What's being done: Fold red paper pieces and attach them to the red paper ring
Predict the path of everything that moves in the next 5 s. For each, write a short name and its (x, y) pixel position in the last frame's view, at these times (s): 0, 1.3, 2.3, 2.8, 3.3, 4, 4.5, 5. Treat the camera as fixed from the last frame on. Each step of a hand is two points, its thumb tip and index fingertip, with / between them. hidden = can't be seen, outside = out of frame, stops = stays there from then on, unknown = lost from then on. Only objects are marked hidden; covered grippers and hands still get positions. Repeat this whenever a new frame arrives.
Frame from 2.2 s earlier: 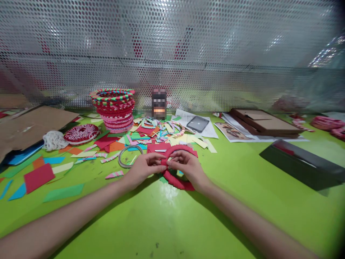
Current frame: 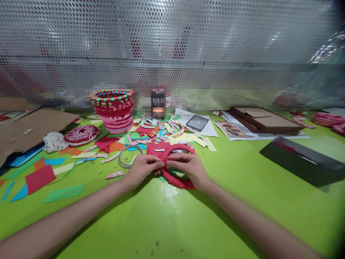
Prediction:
left hand: (167, 164)/(165, 168) (161, 169)/(160, 173) (155, 156)/(153, 150) (154, 155)/(151, 156) (154, 153)/(156, 157) (160, 133)/(155, 145) (163, 138)/(165, 142) (164, 147)/(165, 144)
right hand: (167, 164)/(168, 159) (163, 173)/(166, 166) (180, 152)/(178, 152) (172, 153)/(171, 155) (172, 137)/(170, 138) (167, 146)/(170, 142) (170, 146)/(167, 144) (168, 144)/(165, 143)

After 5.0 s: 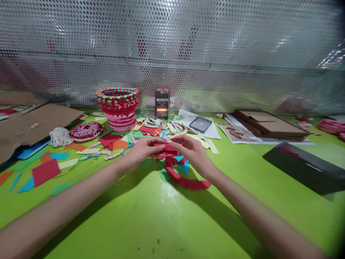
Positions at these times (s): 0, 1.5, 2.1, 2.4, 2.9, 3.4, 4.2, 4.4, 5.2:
left hand: (167, 147)/(168, 144) (166, 143)/(163, 134) (169, 152)/(167, 147) (173, 149)/(172, 153) (171, 150)/(170, 150) (170, 150)/(170, 153) (169, 147)/(169, 145) (170, 149)/(166, 149) (166, 154)/(165, 156)
right hand: (172, 144)/(169, 143) (173, 153)/(166, 151) (168, 159)/(162, 160) (165, 156)/(179, 166) (166, 155)/(172, 150) (170, 151)/(170, 148) (172, 149)/(171, 150) (171, 150)/(171, 151) (170, 150)/(169, 152)

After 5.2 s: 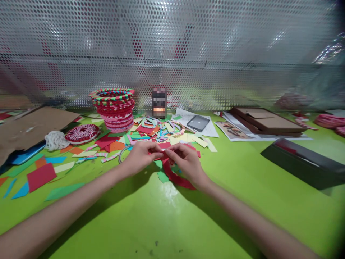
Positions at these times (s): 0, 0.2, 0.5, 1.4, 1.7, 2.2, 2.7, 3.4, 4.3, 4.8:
red paper piece: (163, 154) (163, 155) (165, 158) (160, 162) (160, 162) (161, 163) (162, 156) (165, 152) stops
left hand: (164, 154)/(162, 157) (159, 154)/(157, 157) (160, 154)/(162, 155) (165, 154)/(165, 155) (164, 156)/(164, 153) (164, 158)/(164, 155) (162, 152)/(160, 149) (166, 153)/(166, 149) (166, 156)/(165, 153) (166, 157)/(165, 153)
right hand: (166, 150)/(166, 152) (165, 155)/(164, 157) (168, 154)/(168, 159) (168, 157)/(163, 155) (167, 154)/(163, 155) (165, 156)/(166, 151) (165, 159)/(159, 160) (168, 152)/(170, 152) (166, 153)/(169, 155) (169, 153)/(168, 151)

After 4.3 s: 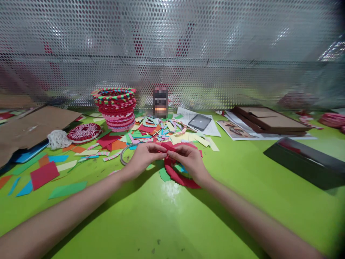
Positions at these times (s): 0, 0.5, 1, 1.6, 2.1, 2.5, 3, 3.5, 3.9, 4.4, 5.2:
right hand: (168, 152)/(171, 154) (171, 152)/(170, 150) (175, 154)/(166, 152) (169, 153)/(171, 152) (169, 153)/(170, 152) (168, 155)/(171, 152) (168, 157)/(169, 152) (171, 152)/(171, 150) (168, 154)/(169, 151) (168, 153)/(171, 154) (166, 159)/(169, 155)

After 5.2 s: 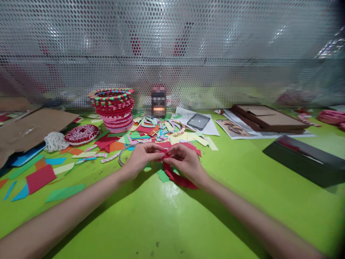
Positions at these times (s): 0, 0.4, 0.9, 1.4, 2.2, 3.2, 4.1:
left hand: (166, 155)/(166, 151) (165, 152)/(163, 150) (165, 152)/(163, 148) (163, 153)/(164, 149) (166, 154)/(164, 150) (167, 152)/(163, 152) (159, 153)/(164, 155)
right hand: (164, 159)/(167, 156) (169, 157)/(165, 161) (169, 157)/(165, 156) (172, 157)/(163, 159) (170, 151)/(170, 155) (170, 157)/(165, 158) (166, 160)/(165, 154)

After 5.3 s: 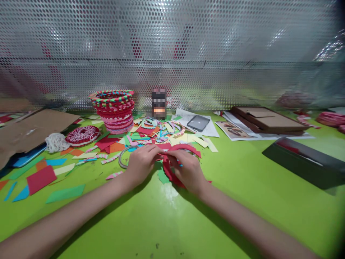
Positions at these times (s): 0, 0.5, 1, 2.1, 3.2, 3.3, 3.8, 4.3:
red paper piece: (162, 147) (162, 147) (158, 149) (156, 155) (167, 151) stops
left hand: (160, 154)/(162, 155) (159, 159)/(163, 157) (155, 158)/(160, 159) (156, 147)/(156, 148) (165, 149)/(159, 151) (165, 151)/(160, 150) (165, 151)/(160, 148) (166, 157)/(163, 147)
right hand: (172, 158)/(166, 155) (190, 153)/(183, 147) (190, 153)/(185, 147) (177, 156)/(169, 155) (168, 154)/(170, 155) (168, 153)/(170, 156) (167, 153)/(173, 154) (170, 153)/(176, 148)

